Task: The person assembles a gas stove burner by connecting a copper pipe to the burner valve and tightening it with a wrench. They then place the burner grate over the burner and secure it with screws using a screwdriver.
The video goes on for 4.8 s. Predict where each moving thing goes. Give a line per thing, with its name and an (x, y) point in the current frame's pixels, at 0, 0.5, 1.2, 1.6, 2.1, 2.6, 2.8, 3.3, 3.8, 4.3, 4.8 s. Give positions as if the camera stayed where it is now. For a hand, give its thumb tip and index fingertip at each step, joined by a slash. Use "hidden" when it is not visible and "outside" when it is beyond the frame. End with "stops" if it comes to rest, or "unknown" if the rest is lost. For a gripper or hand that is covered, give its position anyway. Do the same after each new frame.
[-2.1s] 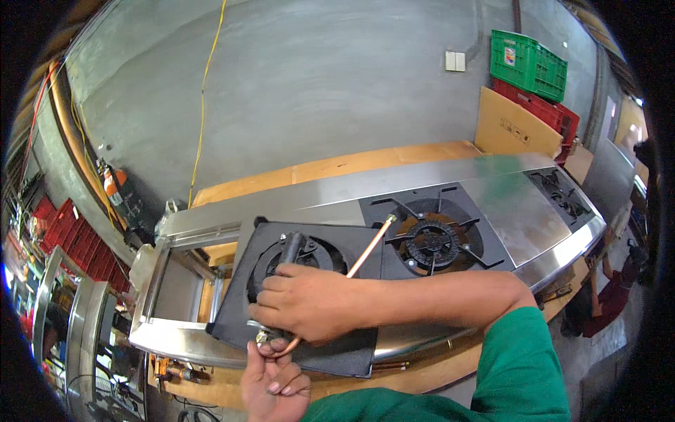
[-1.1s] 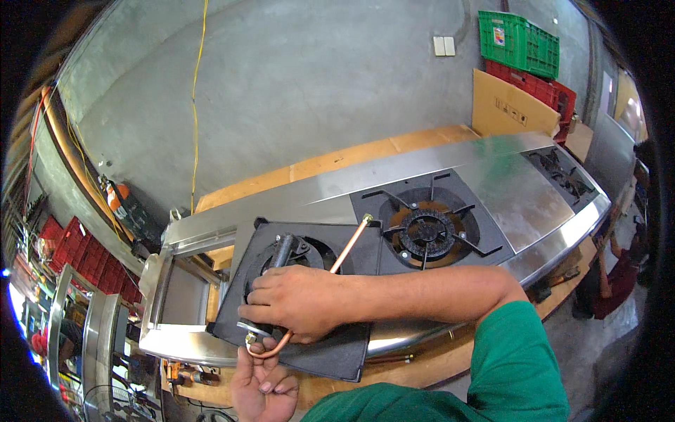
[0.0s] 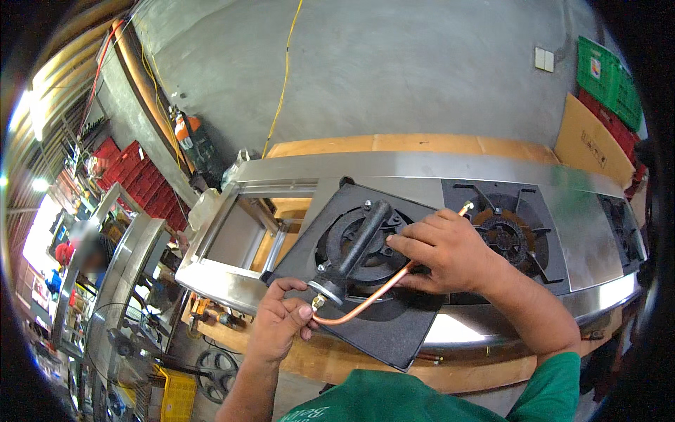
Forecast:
black cast-iron burner with square grate (first): (361, 264) (378, 262) (359, 251) (303, 171) (237, 163) (227, 184) (224, 191) (237, 208) (248, 202) (256, 221) (260, 234)
bent copper pipe with brass nuts: (390, 284) (403, 273) (366, 268) (213, 217) (167, 223) (175, 224) (177, 231) (184, 245) hidden hidden hidden
left hand: (306, 306)/(303, 287) (385, 249)/(356, 203) (351, 224)/(347, 188) (204, 182)/(189, 141) (170, 193)/(148, 171) (189, 190)/(181, 170) (197, 191)/(187, 169) (220, 216)/(212, 191) (189, 196)/(196, 184) (205, 242)/(207, 223) (204, 261)/(208, 233)
right hand: (402, 282)/(393, 243) (501, 160)/(513, 130) (496, 170)/(502, 153) (359, 190)/(352, 177) (254, 213)/(253, 215) (244, 204)/(247, 220) (245, 206)/(251, 221) (240, 210)/(253, 223) (277, 205)/(291, 207) (278, 219)/(291, 218) (285, 233)/(301, 230)

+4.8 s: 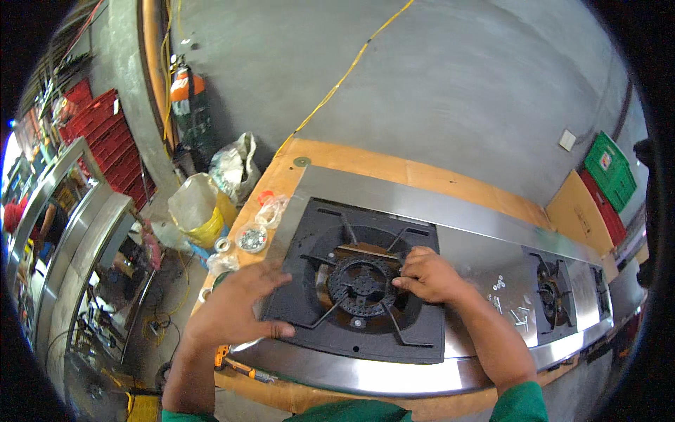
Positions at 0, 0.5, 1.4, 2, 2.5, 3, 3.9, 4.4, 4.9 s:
black cast-iron burner with square grate (second): (552, 294) (552, 294) (552, 294) (552, 294) (552, 294) (552, 294) (532, 293) (536, 297) (549, 291)
straight copper pipe with brass nuts: hidden hidden hidden hidden hidden hidden (570, 308) (544, 286) (552, 286)
left hand: (290, 329)/(283, 278) (292, 328)/(296, 303) (323, 317)/(320, 274) (218, 355)/(223, 354) (321, 408)/(313, 391) outside/(416, 400) (518, 289)/(511, 276) (515, 293)/(511, 284) (532, 288)/(527, 280)
right hand: (394, 285)/(408, 281) (384, 280)/(397, 276) (384, 314)/(394, 270) (405, 321)/(410, 296) (426, 408)/(427, 398) (434, 376)/(440, 363) (575, 330)/(573, 328) (551, 292)/(552, 286) (560, 289)/(562, 285)

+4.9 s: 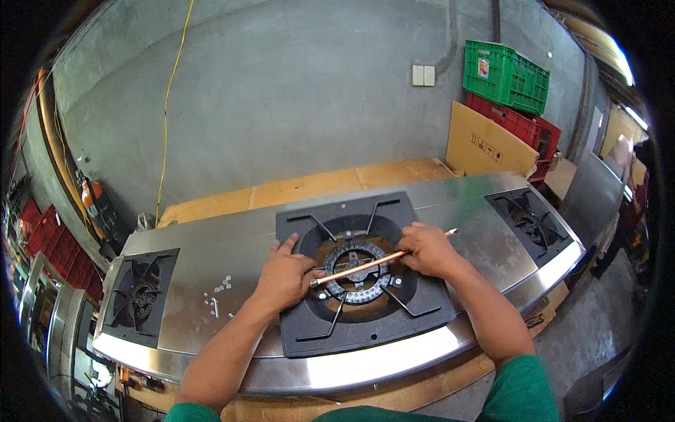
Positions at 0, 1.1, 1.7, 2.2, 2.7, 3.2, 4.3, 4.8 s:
black cast-iron burner with square grate (second): (359, 272) (412, 250) (498, 229) (463, 302) (455, 283) (457, 286) (459, 291) (455, 285)
straight copper pipe with brass nuts: (380, 261) (454, 295) (473, 263) (537, 322) (504, 308) (487, 316) (483, 332) (470, 317)
left hand: (319, 277)/(313, 268) (271, 242)/(269, 204) (489, 268)/(487, 256) (443, 371)/(468, 360) (428, 344)/(455, 333) (399, 271)/(402, 293) (414, 288)/(412, 299) (416, 295)/(403, 290)
right hand: (402, 260)/(404, 253) (471, 252)/(480, 242) (493, 267)/(503, 256) (523, 335)/(537, 308) (496, 324)/(503, 310) (490, 325)/(493, 310) (481, 331)/(481, 322) (481, 340)/(486, 323)

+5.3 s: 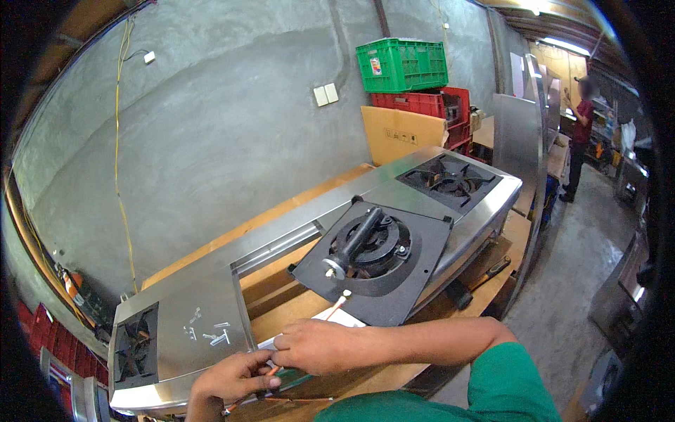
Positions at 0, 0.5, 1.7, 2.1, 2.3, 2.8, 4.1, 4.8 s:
straight copper pipe with brass nuts: (290, 353) (284, 343) (296, 321) (292, 319) (291, 319) (291, 319) (269, 337) (271, 338)
left hand: (278, 383)/(281, 360) (274, 369)/(278, 351) (275, 356)/(274, 346) (272, 348)/(267, 341) (271, 345)/(265, 348) (276, 348)/(261, 344) (333, 280)/(320, 284) (333, 278)/(322, 277)
right hand: (297, 360)/(277, 354) (311, 325)/(300, 320) (335, 289)/(323, 272) (332, 290)/(324, 276) (332, 288)/(325, 277) (331, 283)/(324, 277) (347, 283)/(323, 255) (351, 279)/(320, 249)

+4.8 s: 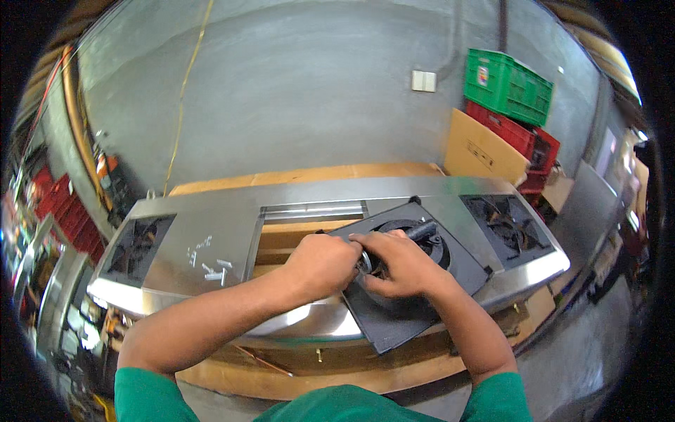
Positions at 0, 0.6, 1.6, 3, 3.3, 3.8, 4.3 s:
black cast-iron burner with square grate (second): (406, 269) (402, 266) (410, 263) (400, 248) (395, 243) (396, 232) hidden
straight copper pipe with brass nuts: (266, 301) (268, 302) (228, 314) (287, 292) (302, 295) (329, 304) hidden
left hand: (353, 270)/(342, 262) (351, 271)/(334, 271) (346, 272)/(328, 274) (223, 364)/(218, 360) (168, 345)/(154, 343) (134, 328)/(134, 325) (135, 312)/(135, 314)
right hand: (369, 280)/(354, 235) (369, 278)/(351, 238) (362, 278)/(349, 241) (388, 256)/(389, 227) (386, 252)/(395, 228) (406, 251)/(419, 227) (449, 229)/(453, 223)

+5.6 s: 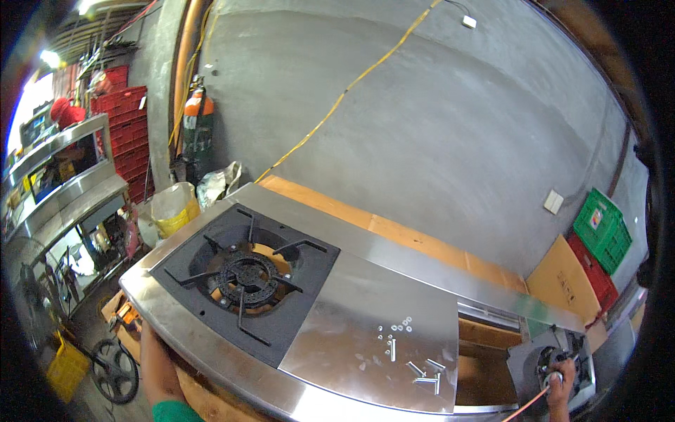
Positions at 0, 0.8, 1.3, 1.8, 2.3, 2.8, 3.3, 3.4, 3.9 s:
straight copper pipe with brass nuts: (525, 406) outside outside (520, 410) stops
large steel open-end wrench: hidden hidden hidden hidden outside outside outside outside (573, 418)
left hand: (160, 294)/(156, 298) (150, 293)/(145, 296) (134, 286)/(127, 288) unknown
right hand: (554, 376)/(554, 373) (553, 376)/(553, 373) (546, 378)/(544, 370) (549, 372)/(550, 350) unknown

